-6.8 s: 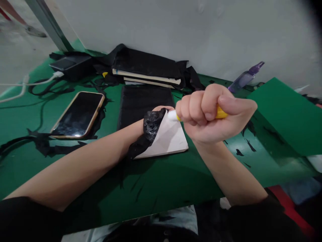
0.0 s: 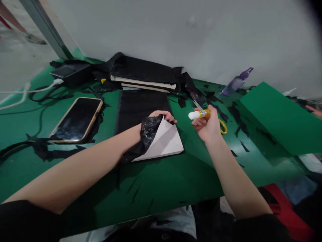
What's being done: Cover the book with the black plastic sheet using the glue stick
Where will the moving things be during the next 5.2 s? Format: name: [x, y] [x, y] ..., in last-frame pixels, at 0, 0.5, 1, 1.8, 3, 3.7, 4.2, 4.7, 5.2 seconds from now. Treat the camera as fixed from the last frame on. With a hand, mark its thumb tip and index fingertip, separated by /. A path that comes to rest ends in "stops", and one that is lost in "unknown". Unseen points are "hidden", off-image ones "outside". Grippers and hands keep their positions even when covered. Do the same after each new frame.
yellow glue stick: [200, 114] [195, 111] [187, 115] [191, 115] stops
black plastic sheet: [141, 117] [143, 116] [143, 116] [145, 122] [152, 129] [152, 129] stops
left hand: [173, 121]/[168, 121] [175, 121]/[169, 121] [175, 121]/[169, 122] [176, 126]/[178, 133] [185, 128]/[182, 135] [186, 129]/[184, 134] [183, 127]/[183, 132] unknown
right hand: [210, 103]/[199, 109] [186, 116]/[190, 108] [191, 115]/[199, 106] [181, 129]/[180, 133] [191, 142]/[190, 141] [187, 142]/[172, 144] [163, 138]/[162, 142] [181, 145]/[174, 132] [188, 138]/[188, 135]

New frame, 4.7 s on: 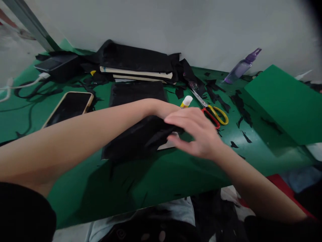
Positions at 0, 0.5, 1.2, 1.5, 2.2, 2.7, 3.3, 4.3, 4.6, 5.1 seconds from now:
black plastic sheet: [139, 123] [141, 123] [141, 115] stops
right hand: [171, 138]/[164, 124] [181, 130]/[182, 128] [184, 142]/[184, 148] [182, 150]/[182, 147] [185, 162]/[182, 153] [181, 151]/[187, 144] [184, 155]/[184, 152] [184, 163]/[184, 161] [193, 169]/[195, 173] [178, 145]/[181, 146]

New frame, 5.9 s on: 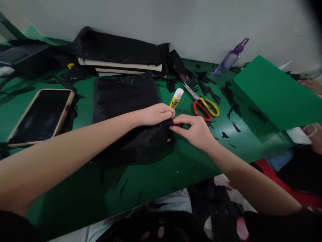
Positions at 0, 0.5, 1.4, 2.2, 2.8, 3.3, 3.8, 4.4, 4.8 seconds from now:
left hand: [171, 116]/[168, 123] [172, 110]/[169, 118] [139, 138]/[139, 135] [125, 149]/[133, 148] [119, 147]/[122, 147] [115, 157]/[123, 153] [110, 155]/[121, 152] [104, 159]/[118, 156] [107, 161]/[122, 156]
right hand: [172, 128]/[169, 126] [171, 115]/[169, 111] [175, 118]/[170, 122] [175, 133]/[171, 136] [174, 130]/[172, 132] [175, 133]/[171, 136] [175, 133]/[171, 136] [175, 138]/[169, 137] [173, 130]/[166, 129]

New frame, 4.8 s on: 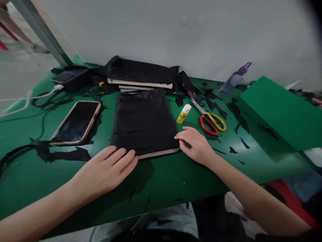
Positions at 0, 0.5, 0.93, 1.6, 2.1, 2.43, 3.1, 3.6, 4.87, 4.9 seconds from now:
left hand: [123, 164]/[135, 161] [128, 160]/[144, 153] [128, 161]/[145, 154] [119, 169]/[137, 160] [123, 160]/[130, 152] [118, 162]/[124, 154] [122, 164]/[130, 161] [123, 165]/[131, 159] [125, 165]/[143, 158] [125, 165]/[143, 158]
right hand: [181, 141]/[175, 140] [154, 124]/[152, 113] [142, 98]/[154, 90] [148, 100]/[158, 94] unknown

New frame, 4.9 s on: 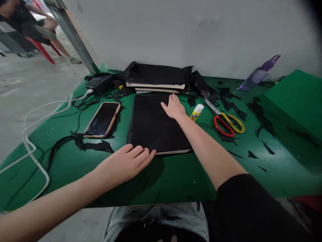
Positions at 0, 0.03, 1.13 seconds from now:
left hand: [140, 158]/[155, 153] [140, 158]/[155, 154] [135, 160]/[149, 156]

